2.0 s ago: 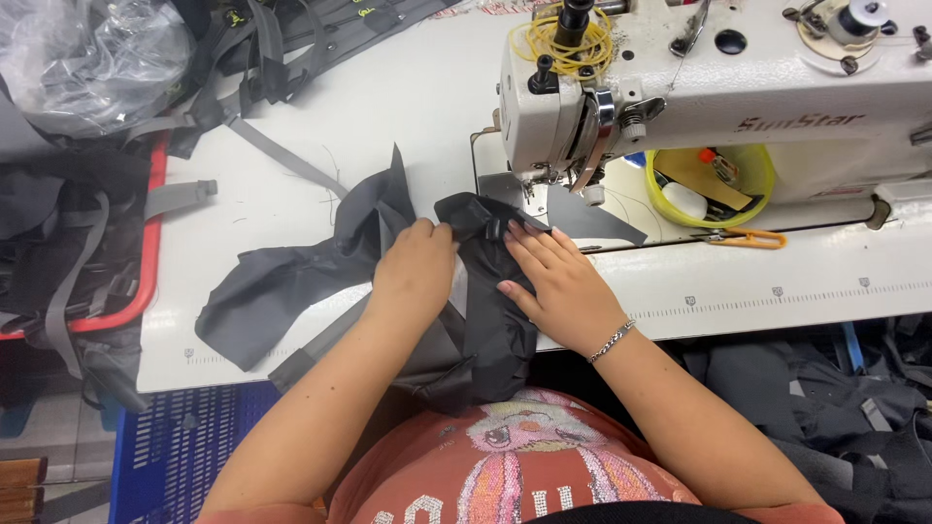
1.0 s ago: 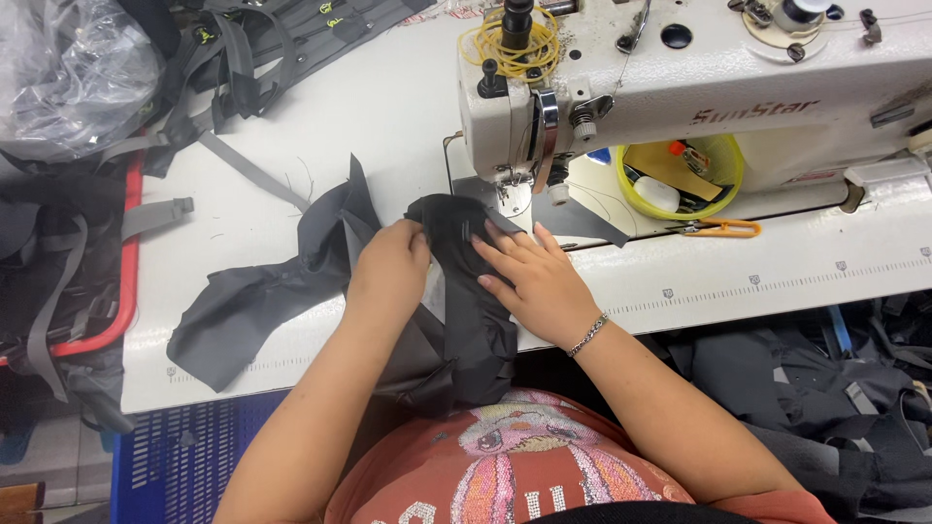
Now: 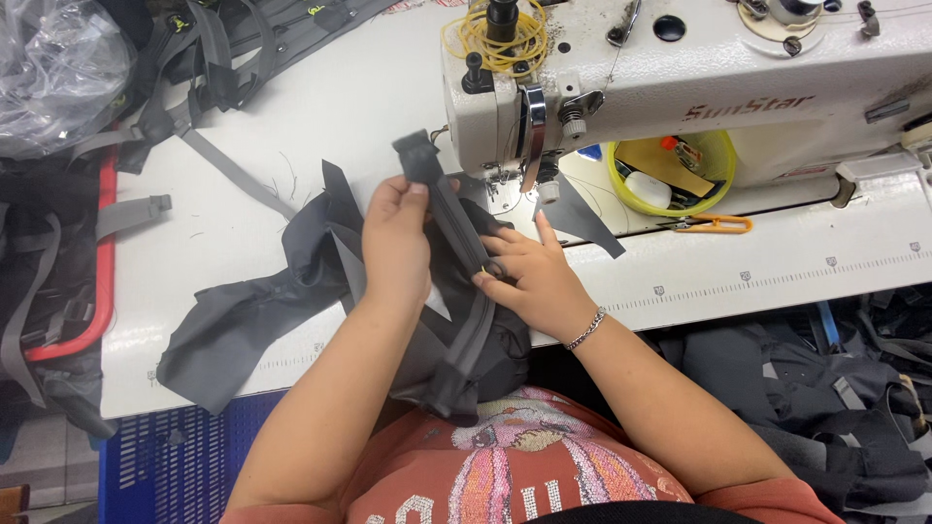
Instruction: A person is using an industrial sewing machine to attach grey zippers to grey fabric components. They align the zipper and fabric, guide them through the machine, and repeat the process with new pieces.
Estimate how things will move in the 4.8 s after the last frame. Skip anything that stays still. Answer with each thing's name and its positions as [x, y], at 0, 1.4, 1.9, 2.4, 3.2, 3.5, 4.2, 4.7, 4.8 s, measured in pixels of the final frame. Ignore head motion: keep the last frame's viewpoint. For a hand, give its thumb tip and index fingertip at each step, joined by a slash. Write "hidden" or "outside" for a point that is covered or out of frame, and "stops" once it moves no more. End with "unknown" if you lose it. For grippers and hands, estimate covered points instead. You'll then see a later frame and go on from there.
grey zipper with yellow pull: [466, 255] [316, 313] [334, 305] [340, 300] [353, 325] [434, 336] [428, 339] [438, 342] [438, 341]
left hand: [422, 185]/[437, 176] [435, 248]/[438, 231] [458, 227]/[452, 207] [475, 277]/[468, 252] [468, 267]/[475, 259] [468, 264]/[467, 259] [470, 252]/[469, 246] [488, 254]/[483, 238] [495, 251]/[490, 248]
right hand: [472, 277]/[485, 283] [472, 286]/[470, 253] [468, 292]/[472, 254] [489, 288]/[482, 267] [488, 294]/[486, 268] [489, 295]/[484, 267] [488, 293]/[486, 267] [490, 269]/[502, 284] [492, 271]/[503, 285]

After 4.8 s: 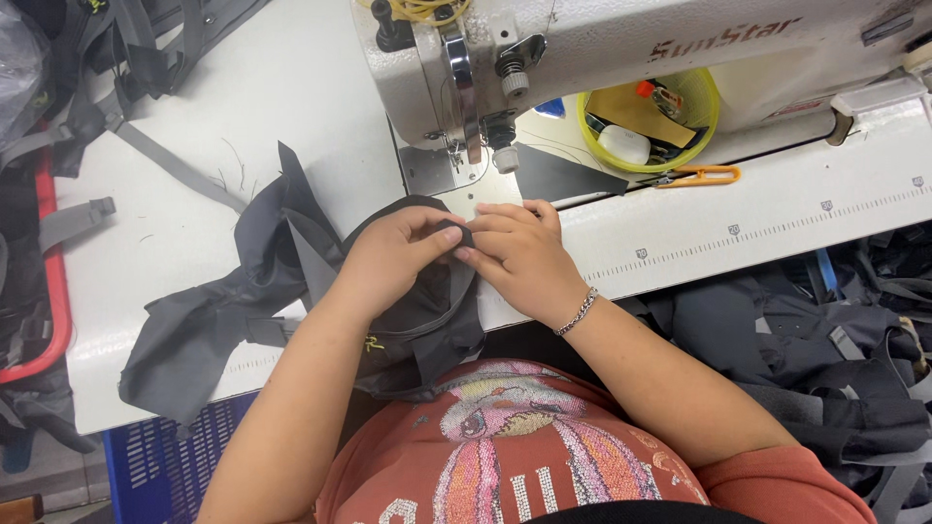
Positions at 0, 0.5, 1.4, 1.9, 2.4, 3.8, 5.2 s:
large dark grey fabric panel: [306, 250] [308, 254] [307, 253] [294, 239] [298, 232] [298, 235] [292, 229]
grey zipper with yellow pull: [412, 329] [412, 332] [410, 327] [406, 313] [404, 308] [407, 302] [409, 294]
left hand: [461, 230]/[458, 225] [456, 222]/[451, 223] [439, 214]/[432, 214] [440, 195]/[431, 194] [452, 188]/[450, 182] [444, 187]/[441, 172] [449, 174]/[432, 150]
right hand: [461, 251]/[476, 264] [460, 248]/[477, 263] [477, 265]/[467, 258] [470, 256]/[468, 248] [462, 269]/[461, 261] [455, 274]/[457, 257] [463, 247]/[465, 237]

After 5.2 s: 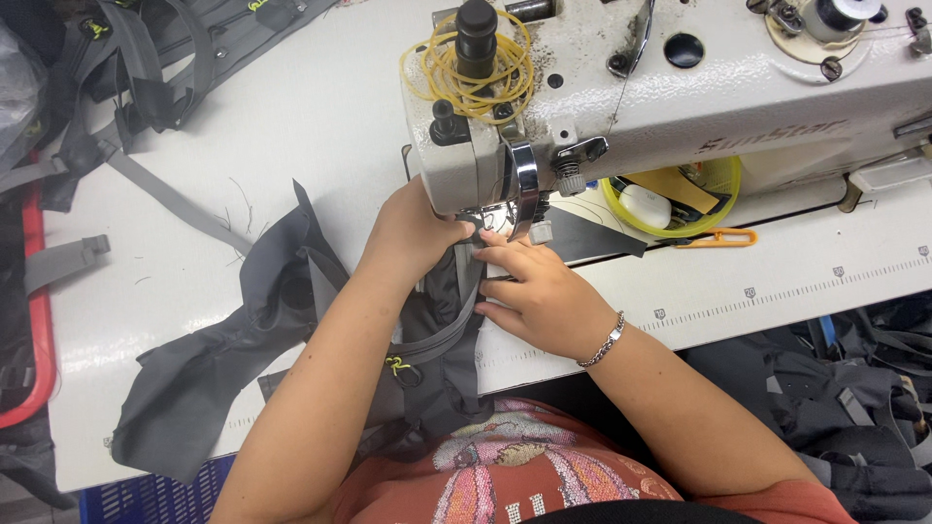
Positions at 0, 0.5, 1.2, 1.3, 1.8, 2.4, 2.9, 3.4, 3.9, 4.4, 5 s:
large dark grey fabric panel: [303, 284] [307, 286] [304, 288] [303, 287] [318, 314] [337, 327] [325, 322] [325, 322] [322, 294] [317, 286] [313, 288]
grey zipper with yellow pull: [419, 348] [422, 342] [423, 334] [422, 334] [464, 321] [478, 293] [478, 291] [478, 291] [426, 382] stops
small triangular grey fabric piece: [587, 237] [587, 237] [587, 237] [587, 237] [587, 237] [549, 275] [481, 378] [483, 410] [480, 297] [470, 297] [465, 295]
left hand: [466, 227]/[447, 200] [457, 226]/[445, 195] [461, 220]/[435, 179] [462, 219]/[436, 177] [469, 268]/[472, 253] [472, 374]/[478, 352] [447, 351]/[427, 309] [449, 383]/[469, 335] [480, 241]/[465, 238] [469, 252]/[464, 245] [466, 250]/[466, 242]
right hand: [478, 303]/[481, 292] [483, 291]/[487, 291] [483, 280]/[489, 280] [483, 281]/[488, 283] [489, 306]/[487, 301] [575, 284]/[566, 273] [490, 396]/[476, 374] [505, 327]/[491, 288] [491, 307]/[478, 298] [490, 296]/[478, 285] [493, 295]/[481, 286]

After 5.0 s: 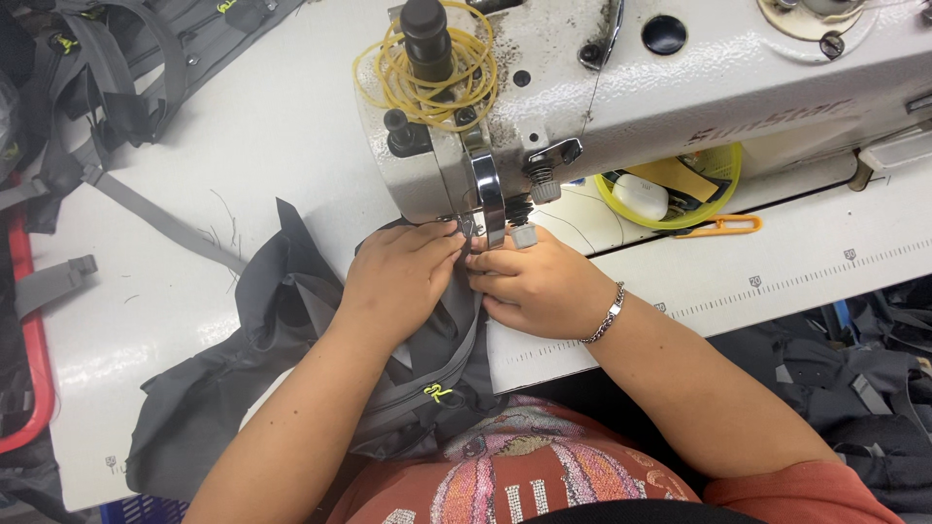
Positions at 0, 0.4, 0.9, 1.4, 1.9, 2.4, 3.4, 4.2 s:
left hand: [454, 250]/[455, 241] [454, 246]/[459, 231] [456, 242]/[458, 234] [457, 246]/[460, 233] [458, 246]/[465, 230] [453, 257]/[468, 236] [445, 279]/[461, 254] [449, 273]/[468, 251]
right hand: [485, 296]/[471, 287] [484, 296]/[472, 289] [487, 295]/[473, 288] [486, 297]/[472, 290] [487, 295]/[475, 288] [488, 301]/[477, 293] [492, 307]/[484, 311] [491, 291]/[482, 292]

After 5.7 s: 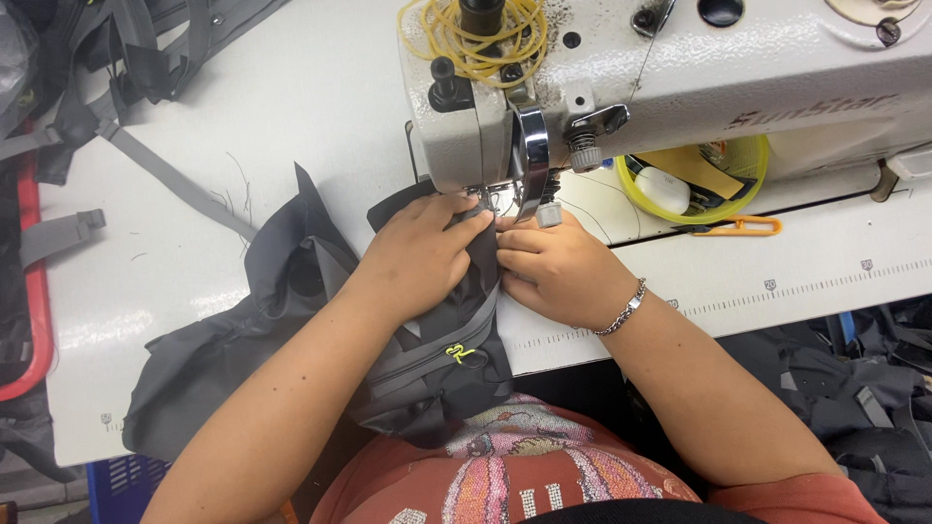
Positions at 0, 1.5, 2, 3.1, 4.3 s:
large dark grey fabric panel: [317, 274] [304, 275] [349, 310] [340, 305] [357, 300]
grey zipper with yellow pull: [440, 348] [435, 341] [512, 392] [436, 381] [508, 361]
small triangular grey fabric piece: [479, 262] [467, 219] [477, 232] [473, 236] [481, 233]
left hand: [462, 240]/[484, 212] [466, 248]/[486, 221] [465, 419]/[472, 373] [459, 341]/[472, 302] [486, 358]/[500, 331]
right hand: [507, 273]/[494, 264] [489, 272]/[479, 270] [486, 352]/[476, 319] [507, 358]/[480, 343] [524, 346]/[495, 322]

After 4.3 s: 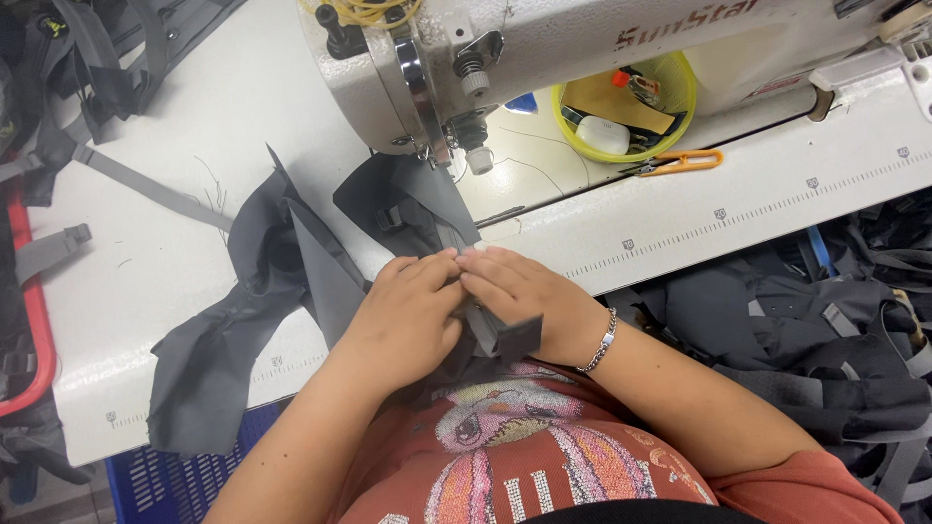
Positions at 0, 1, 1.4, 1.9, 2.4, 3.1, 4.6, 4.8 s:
grey zipper with yellow pull: [475, 313] [480, 315] [483, 326] stops
left hand: [454, 312]/[467, 288] [439, 214]/[446, 200] [466, 245]/[464, 234] [462, 253]/[468, 238] [458, 267]/[467, 247] [456, 268]/[470, 246] [458, 267]/[465, 243] [459, 265]/[464, 241]
right hand: [487, 296]/[457, 276] [489, 298]/[467, 295] stops

